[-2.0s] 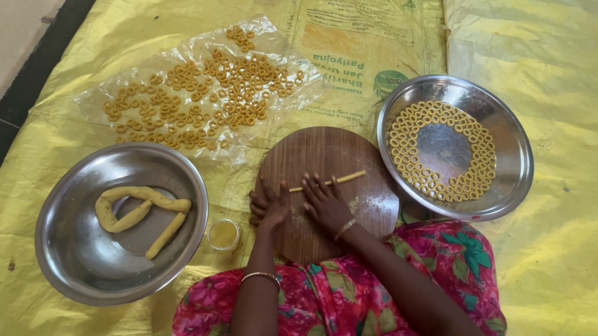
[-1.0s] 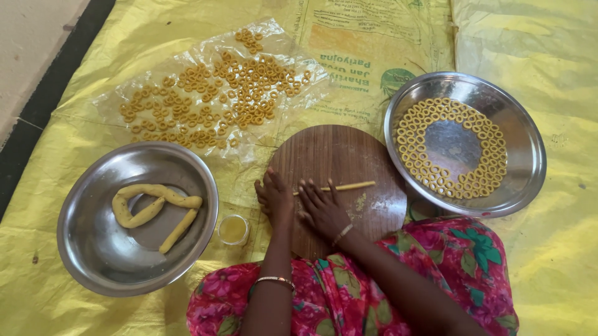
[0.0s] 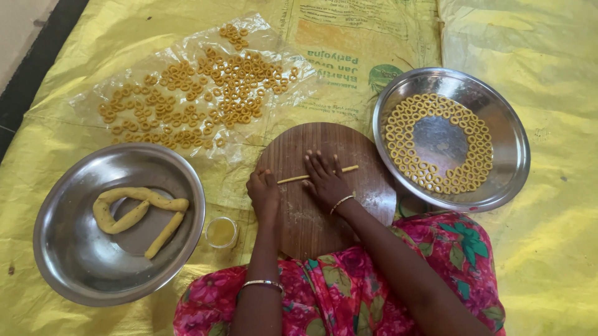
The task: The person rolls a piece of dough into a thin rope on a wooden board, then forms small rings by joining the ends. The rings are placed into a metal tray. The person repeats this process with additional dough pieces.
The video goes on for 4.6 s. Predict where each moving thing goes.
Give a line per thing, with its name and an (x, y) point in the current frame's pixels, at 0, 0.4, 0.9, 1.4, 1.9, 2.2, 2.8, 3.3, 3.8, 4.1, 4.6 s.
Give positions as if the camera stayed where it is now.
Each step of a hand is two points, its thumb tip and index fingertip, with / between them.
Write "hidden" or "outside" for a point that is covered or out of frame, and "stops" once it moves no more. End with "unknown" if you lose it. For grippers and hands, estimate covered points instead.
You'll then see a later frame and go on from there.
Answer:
thin yellow dough rope: (318, 175) (323, 188) (326, 193) (327, 196) (328, 197) (327, 182) (330, 186) (332, 184) (332, 184) (334, 194) (333, 196)
left hand: (268, 170)/(263, 169) (274, 172)/(271, 171) (274, 169)/(274, 168) (276, 169)/(278, 165) (274, 168)/(277, 166) (278, 171)/(280, 170) (279, 169)/(281, 165) (278, 168)/(284, 169) (275, 168)/(285, 171) (282, 169)/(288, 172) (294, 209)/(290, 186)
right hand: (305, 182)/(307, 157) (316, 207)/(317, 182) (323, 218)/(328, 190) (329, 222)/(332, 195) (333, 222)/(337, 194) (325, 188)/(333, 161) (329, 201)/(338, 173) (332, 194)/(344, 169) (332, 194)/(345, 170) (338, 212)/(348, 186) (361, 205)/(359, 184)

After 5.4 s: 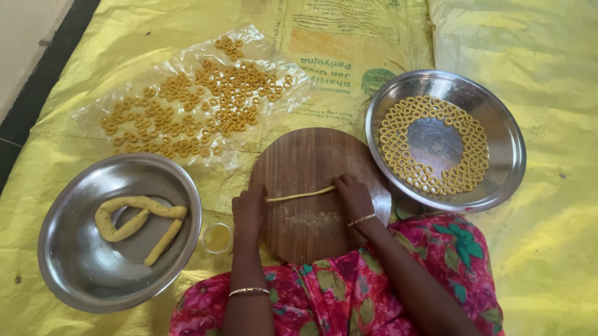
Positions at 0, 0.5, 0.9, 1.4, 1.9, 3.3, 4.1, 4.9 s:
thin yellow dough rope: (304, 195) (301, 184) (303, 184) (304, 183) (304, 183) (307, 187) (312, 190) (308, 182)
left hand: (261, 198)/(263, 195) (260, 189)/(260, 184) (263, 188)/(264, 187) (262, 188)/(261, 186) stops
right hand: (339, 192)/(334, 180) (306, 197)/(312, 171) (307, 192)/(313, 167) (311, 189)/(317, 164) (311, 192)/(319, 165) (325, 193)/(332, 168) (335, 214)/(343, 186) (333, 182)/(342, 157)

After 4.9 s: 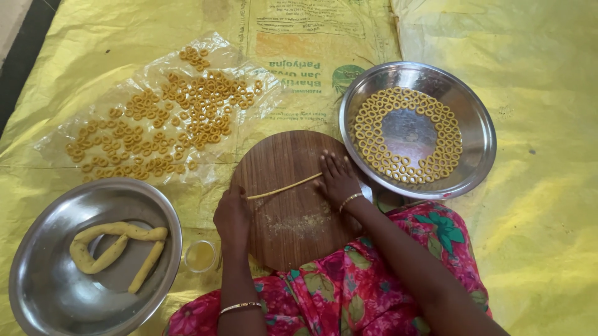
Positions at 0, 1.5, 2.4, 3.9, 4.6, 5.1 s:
thin yellow dough rope: (291, 186) (267, 190) (275, 192) (283, 190) (290, 196) (293, 196)
left hand: (243, 198)/(241, 192) (217, 204)/(214, 199) (223, 198)/(221, 190) stops
right hand: (316, 183)/(323, 156) (296, 186)/(301, 161) (300, 190)/(311, 165) (315, 190)/(326, 165) (329, 217)/(339, 189) (334, 216)/(344, 189)

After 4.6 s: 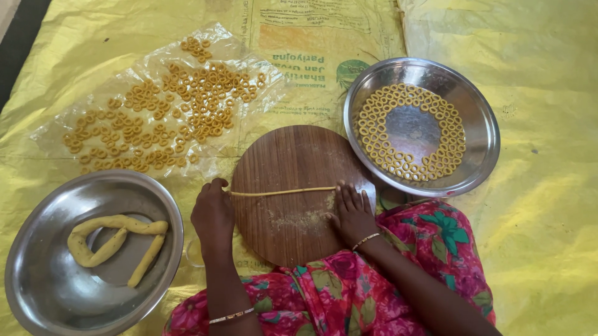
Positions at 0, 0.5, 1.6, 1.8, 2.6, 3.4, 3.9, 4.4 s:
thin yellow dough rope: (291, 191) (293, 192) (293, 191) (292, 190) (288, 191) (264, 162) (278, 165) (278, 168)
left hand: (223, 193)/(224, 185) (223, 192)/(224, 183) (224, 193)/(224, 185) (224, 192)/(225, 183) (225, 192)/(226, 183) (222, 194)/(218, 189) (271, 192)/(283, 197) (278, 202)/(289, 201)
right hand: (328, 213)/(339, 186) (333, 213)/(344, 186) (359, 186)/(362, 178) (361, 180)/(363, 177) (351, 180)/(350, 173) (328, 144)/(326, 139) (290, 210)/(285, 193) (302, 230)/(295, 219)

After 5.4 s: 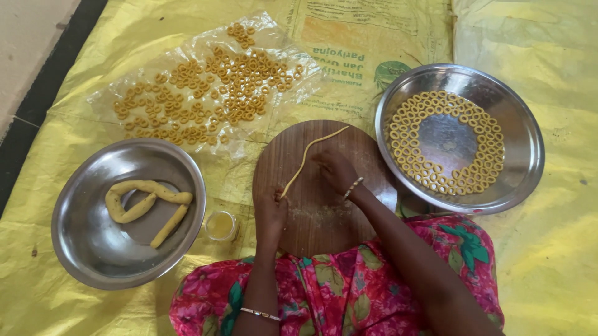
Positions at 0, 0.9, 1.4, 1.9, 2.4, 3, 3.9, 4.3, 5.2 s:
thin yellow dough rope: (306, 154) (302, 156) (348, 168) (357, 176) (356, 168) (355, 165) (349, 168) stops
left hand: (284, 198)/(282, 192) (268, 190)/(268, 177) (298, 181)/(300, 172) (300, 189)/(306, 171) (284, 180)/(282, 168) (290, 179)/(289, 169) (288, 182)/(287, 171) (287, 181)/(287, 170) (285, 181)/(282, 174)
right hand: (321, 169)/(314, 160) (329, 138)/(327, 131) (394, 148)/(393, 143) (365, 177)/(364, 165) (319, 186)/(329, 161) (311, 185)/(321, 160) (306, 202)/(309, 175) (300, 209)/(306, 182) (288, 195)/(288, 173)

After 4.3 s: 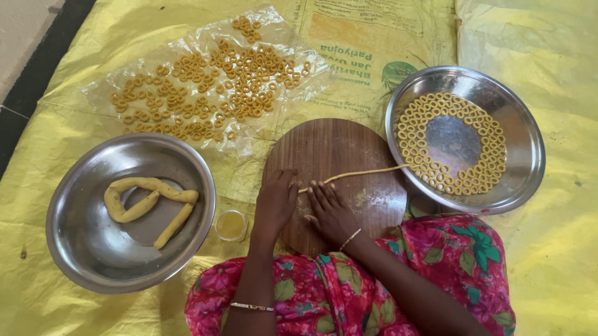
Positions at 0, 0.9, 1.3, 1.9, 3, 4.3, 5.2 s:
thin yellow dough rope: (355, 174) (356, 172) (362, 175) (397, 149) (452, 81) (328, 163) (328, 155)
left hand: (297, 184)/(296, 173) (294, 185)/(289, 177) (290, 184)/(288, 176) (297, 187)/(293, 179) (313, 174)/(313, 169) (321, 190)/(320, 191) (326, 178)/(323, 172)
right hand: (306, 213)/(311, 185) (293, 198)/(293, 176) (298, 200)/(293, 184) (435, 95)/(439, 92) (490, 6)/(489, 3) (339, 201)/(339, 192) (339, 185)/(336, 178)

